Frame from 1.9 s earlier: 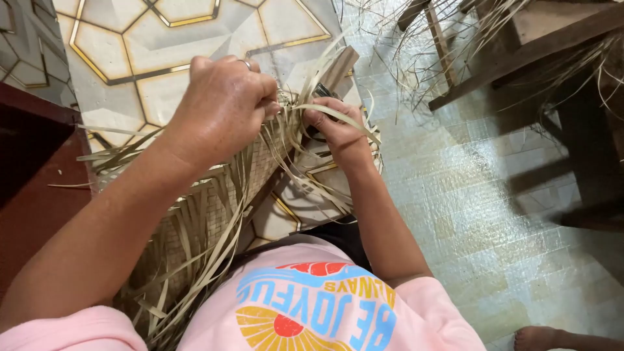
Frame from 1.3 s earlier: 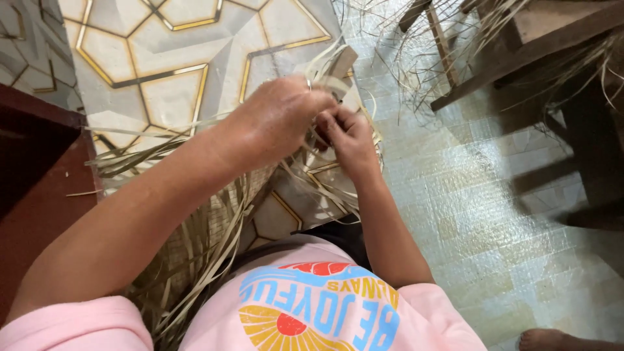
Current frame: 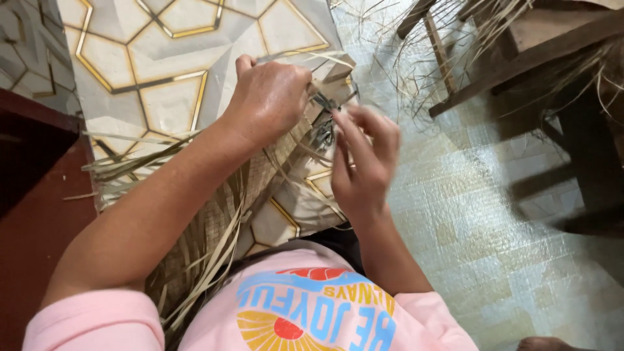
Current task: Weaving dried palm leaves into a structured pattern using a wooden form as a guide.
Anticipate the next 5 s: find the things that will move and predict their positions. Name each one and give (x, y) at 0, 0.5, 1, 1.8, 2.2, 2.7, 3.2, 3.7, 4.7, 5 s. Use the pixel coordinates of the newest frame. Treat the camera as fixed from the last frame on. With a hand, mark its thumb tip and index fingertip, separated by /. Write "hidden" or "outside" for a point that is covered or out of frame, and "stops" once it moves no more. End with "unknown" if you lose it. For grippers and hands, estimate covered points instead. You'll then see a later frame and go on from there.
woven palm leaf mat: (230, 195) (228, 201) (223, 198) (224, 200) (223, 200) (219, 197) (215, 207) (216, 201) (211, 207) (210, 205)
left hand: (315, 87)/(302, 106) (315, 97)/(310, 99) (346, 90)/(331, 104) (282, 104)/(286, 97) (296, 112)/(287, 117) (207, 12)/(211, 28) (279, 97)/(247, 122) (290, 112)/(261, 123) (287, 108)/(289, 104) (297, 115)/(288, 119)
right hand: (340, 131)/(336, 113) (308, 115)/(304, 108) (306, 117)/(320, 134) (306, 113)/(304, 108) (302, 110)/(304, 108) (300, 105)/(300, 110) (301, 104)/(296, 108) (302, 103)/(301, 102) (302, 113)/(296, 107) (303, 110)/(302, 109)

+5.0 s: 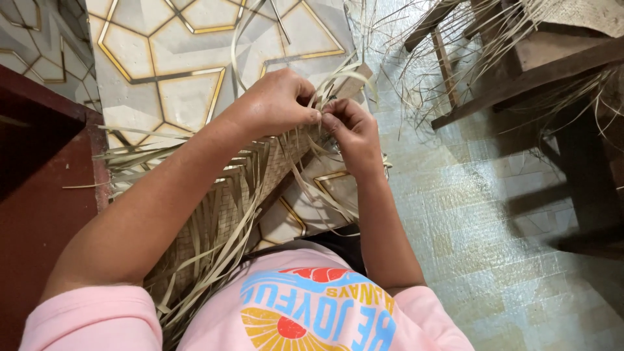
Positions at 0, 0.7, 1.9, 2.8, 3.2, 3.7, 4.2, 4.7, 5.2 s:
left hand: (318, 118)/(309, 122) (324, 96)/(323, 106) (311, 107)/(299, 117) (316, 112)/(310, 120) (307, 105)/(301, 105) (300, 107)/(289, 116) (311, 114)/(308, 126) (313, 118)/(318, 133) (320, 113)/(322, 124)
right hand: (324, 114)/(324, 113) (325, 119)/(329, 116) (331, 124)/(327, 113) (345, 68)/(358, 64) (319, 113)/(321, 115) (314, 108)/(320, 114) (317, 111)/(321, 114) (325, 143)/(330, 138) (320, 125)/(323, 139)

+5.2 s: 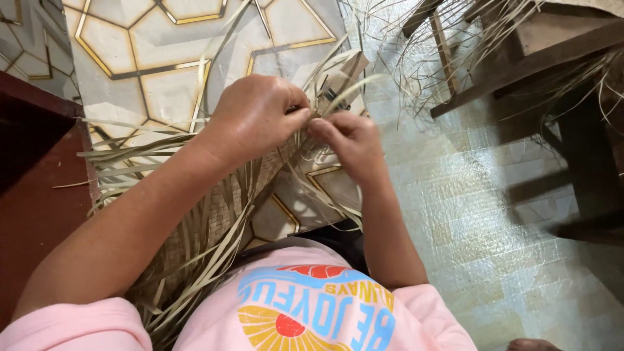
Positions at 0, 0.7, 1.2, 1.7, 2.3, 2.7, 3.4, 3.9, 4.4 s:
left hand: (304, 108)/(308, 120) (301, 111)/(299, 118) (303, 108)/(313, 106) (308, 112)/(312, 112) (309, 113)/(314, 122) (307, 110)/(306, 123) (299, 110)/(305, 122) (296, 104)/(297, 123) (302, 106)/(303, 119)
right hand: (306, 122)/(310, 135) (315, 122)/(315, 116) (321, 110)/(324, 106) (313, 93)/(318, 100) (314, 149)/(325, 144) (314, 103)/(322, 101) (317, 104)/(320, 98) (354, 111)/(354, 102) (369, 175)/(382, 141)

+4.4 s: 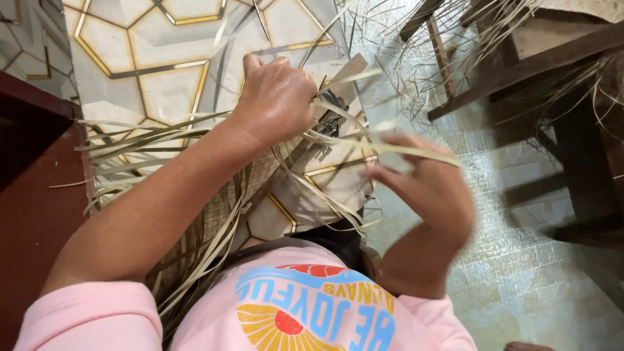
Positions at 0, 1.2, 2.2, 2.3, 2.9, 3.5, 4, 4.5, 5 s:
left hand: (297, 104)/(297, 118) (323, 130)/(306, 120) (346, 75)/(334, 75) (357, 66)/(352, 72) (298, 100)/(289, 98) (315, 111)/(293, 101) (281, 46)/(292, 35) (292, 77)/(281, 87) (299, 97)/(301, 100)
right hand: (362, 172)/(375, 139) (311, 125)/(316, 118) (305, 113)/(304, 109) (307, 110)/(306, 116) (313, 112)/(310, 103) (313, 107)/(322, 117) (310, 102)/(311, 98) (307, 100)/(309, 99) (312, 98)/(315, 95)

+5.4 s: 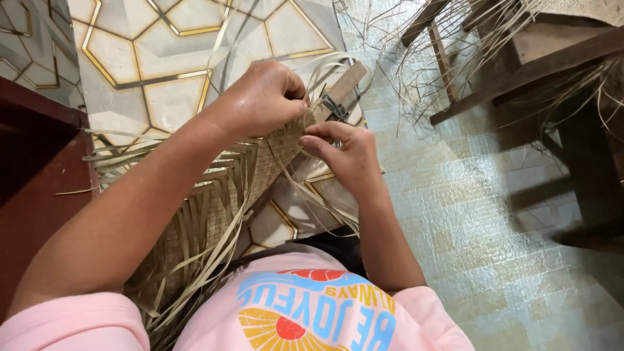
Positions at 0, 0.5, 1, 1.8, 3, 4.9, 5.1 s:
left hand: (299, 106)/(292, 121) (303, 116)/(300, 121) (305, 107)/(295, 116) (297, 112)/(307, 104) (306, 114)/(312, 115) (313, 12)/outside unknown
right hand: (301, 141)/(306, 136) (314, 55)/(320, 61) (317, 109)/(314, 107) (313, 102)/(310, 93) (307, 89)/(312, 84) (352, 188)/(337, 174) (372, 207)/(350, 185)

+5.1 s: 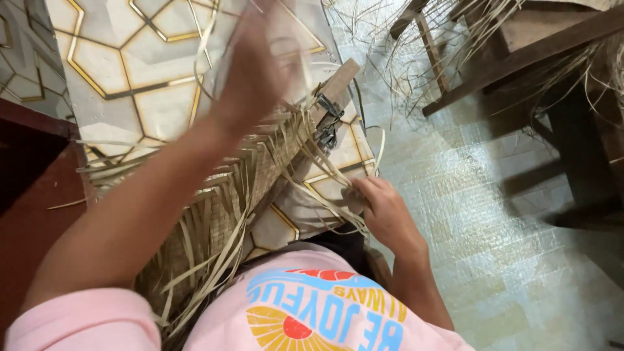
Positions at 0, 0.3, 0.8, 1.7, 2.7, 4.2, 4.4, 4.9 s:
woven palm leaf mat: (220, 203) (207, 208) (177, 274) (189, 214) (214, 220) (164, 250) (162, 248) (182, 247)
wooden guide slat with binder clips: (279, 182) (279, 182) (279, 182) (279, 182) (276, 183) (279, 216) (280, 215) (281, 211)
right hand: (371, 206)/(349, 186) (378, 235)/(360, 228) (363, 250)/(361, 228) (346, 194)/(344, 186) (356, 79)/(362, 60) (333, 136)/(339, 119) (335, 139)/(340, 118) (304, 118)/(310, 114)

